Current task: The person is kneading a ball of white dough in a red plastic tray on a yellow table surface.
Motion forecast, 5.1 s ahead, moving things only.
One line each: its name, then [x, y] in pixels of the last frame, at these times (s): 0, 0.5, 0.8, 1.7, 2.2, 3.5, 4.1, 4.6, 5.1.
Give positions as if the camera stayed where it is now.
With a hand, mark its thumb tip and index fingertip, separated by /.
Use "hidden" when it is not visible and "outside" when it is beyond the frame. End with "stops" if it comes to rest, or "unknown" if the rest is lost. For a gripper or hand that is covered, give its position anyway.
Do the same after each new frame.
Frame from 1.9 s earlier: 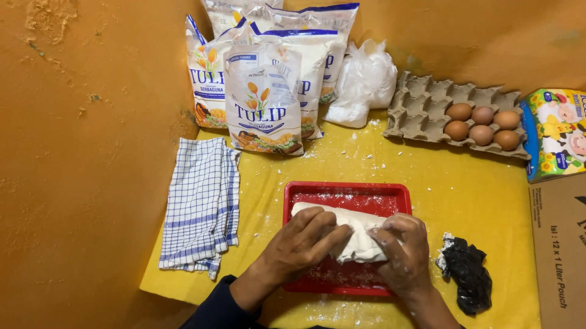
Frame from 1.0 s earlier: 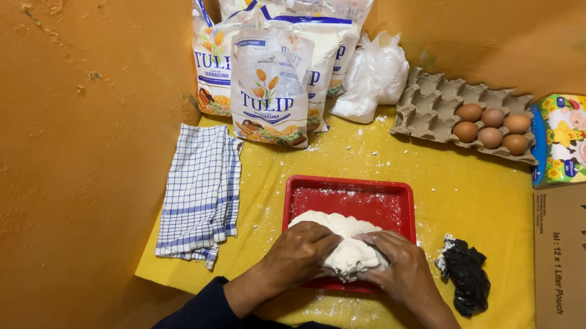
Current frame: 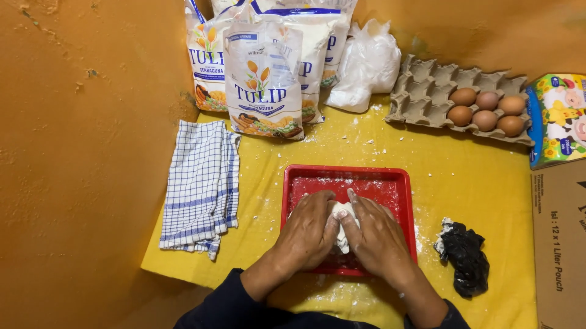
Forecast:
ball of white dough: [344, 225] [342, 219] [342, 224] [345, 225] [347, 224] [342, 228] [335, 215] [330, 210] [338, 224]
left hand: [336, 216]/[335, 198] [339, 195]/[330, 210] [341, 191]/[329, 217] [335, 233]/[330, 195] [324, 230]/[340, 195] [303, 244]/[312, 195] [328, 219]/[314, 183] [315, 190]/[325, 172] [315, 190]/[328, 210]
right hand: [343, 215]/[351, 194] [349, 192]/[353, 218] [349, 191]/[357, 219] [349, 216]/[344, 204] [347, 261]/[353, 195] [389, 229]/[374, 180] [353, 212]/[348, 180] [350, 194]/[332, 176] [364, 197]/[340, 200]

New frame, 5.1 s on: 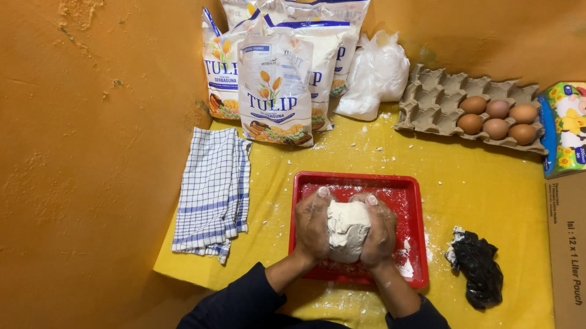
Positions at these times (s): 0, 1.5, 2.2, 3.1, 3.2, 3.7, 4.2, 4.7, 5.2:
ball of white dough: [347, 228] [357, 220] [360, 221] [357, 224] [357, 224] [354, 228] [361, 233] stops
left hand: [325, 194]/[337, 214] [337, 240]/[316, 201] [340, 209]/[356, 224] [345, 220]/[349, 204] [346, 220]/[351, 206] [344, 209]/[346, 216] [347, 205]/[345, 222] [344, 197]/[344, 211] [338, 223]/[339, 203]
right hand: [374, 202]/[349, 205] [400, 228]/[395, 199] [391, 211]/[358, 199] [343, 244]/[374, 192] [345, 243]/[374, 191] [351, 240]/[359, 219] [374, 223]/[365, 227] [377, 212]/[369, 210] [384, 235]/[399, 212]

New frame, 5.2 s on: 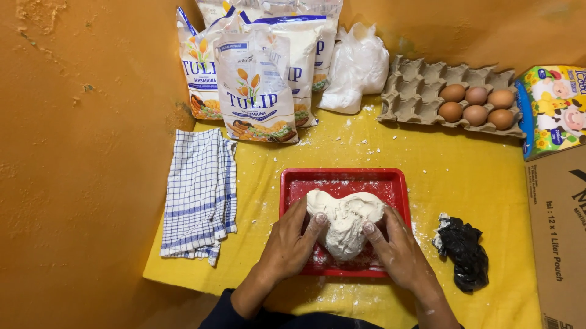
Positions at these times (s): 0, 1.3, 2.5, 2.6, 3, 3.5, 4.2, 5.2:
left hand: [322, 217]/[324, 197] [335, 218]/[327, 171] [334, 243]/[334, 186] [327, 268]/[333, 183] [332, 244]/[329, 197] [333, 222]/[330, 200] [333, 248]/[335, 181] [309, 218]/[330, 195]
right hand: [369, 226]/[385, 202] [349, 224]/[364, 173] [341, 265]/[350, 189] [337, 265]/[349, 187] [338, 237]/[354, 195] [345, 223]/[356, 199] [337, 254]/[352, 192] [371, 228]/[369, 182]

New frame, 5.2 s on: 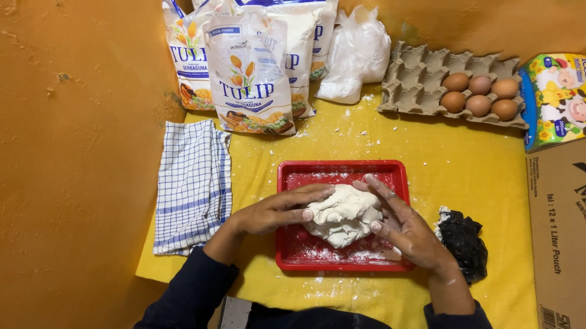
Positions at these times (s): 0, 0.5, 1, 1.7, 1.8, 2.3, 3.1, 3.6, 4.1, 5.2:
left hand: [308, 216]/[331, 192] [326, 226]/[335, 182] [331, 229]/[338, 185] [325, 219]/[334, 183] [327, 215]/[331, 181] [315, 211]/[333, 189] [341, 173]/[334, 186] [336, 163]/[329, 193] [330, 230]/[332, 192] [332, 213]/[323, 178]
right hand: [372, 226]/[370, 178] [358, 234]/[354, 181] [356, 238]/[351, 186] [342, 229]/[341, 192] [344, 224]/[347, 192] [344, 213]/[354, 174] [354, 181]/[344, 177] [364, 164]/[355, 191] [338, 249]/[358, 185] [355, 217]/[368, 177]

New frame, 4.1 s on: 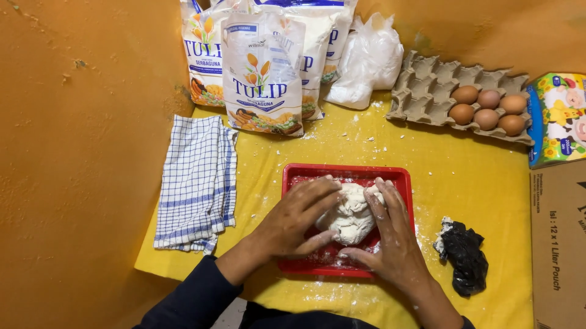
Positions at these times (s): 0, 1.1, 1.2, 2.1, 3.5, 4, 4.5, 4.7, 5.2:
ball of white dough: [349, 213] [351, 211] [351, 211] [353, 217] [346, 240] [350, 233] [353, 225] [349, 226] [338, 222]
left hand: [336, 233]/[341, 195] [339, 216]/[331, 181] [340, 224]/[331, 175] [337, 223]/[338, 192] [329, 188]/[344, 201] [334, 197]/[343, 181] [337, 180]/[353, 176] [335, 174]/[349, 174] [329, 190]/[335, 199]
right hand: [342, 253]/[366, 190] [362, 222]/[375, 183] [360, 227]/[373, 184] [362, 235]/[366, 202] [377, 212]/[360, 220] [375, 208]/[364, 193] [382, 184]/[366, 181] [390, 182]/[366, 179] [332, 218]/[350, 182]

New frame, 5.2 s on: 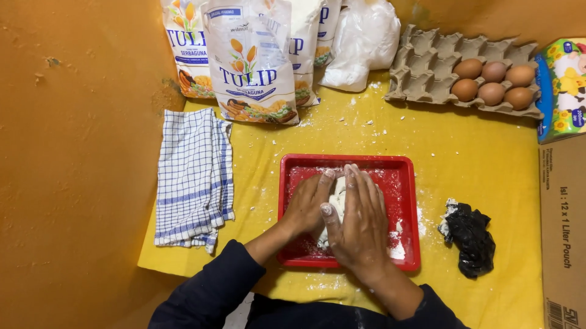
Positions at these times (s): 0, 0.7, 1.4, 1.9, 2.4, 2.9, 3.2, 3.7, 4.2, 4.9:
ball of white dough: [337, 212] [343, 208] [349, 204] [349, 204] [350, 203] [349, 202] [348, 204] stops
left hand: [327, 179]/[335, 188] [327, 184]/[330, 202] [341, 231]/[333, 170] [334, 217]/[333, 182] [323, 212]/[339, 177] [335, 215]/[339, 175] [331, 208]/[342, 170] [326, 201]/[343, 178] [342, 212]/[340, 173] [333, 202]/[338, 175]
right hand: [329, 208]/[348, 170] [360, 156]/[356, 148] [351, 243]/[368, 172] [362, 217]/[372, 175] [368, 219]/[371, 177] [355, 216]/[369, 177] [358, 210]/[369, 168] [364, 207]/[364, 173] [345, 218]/[360, 169] [364, 207]/[364, 176]

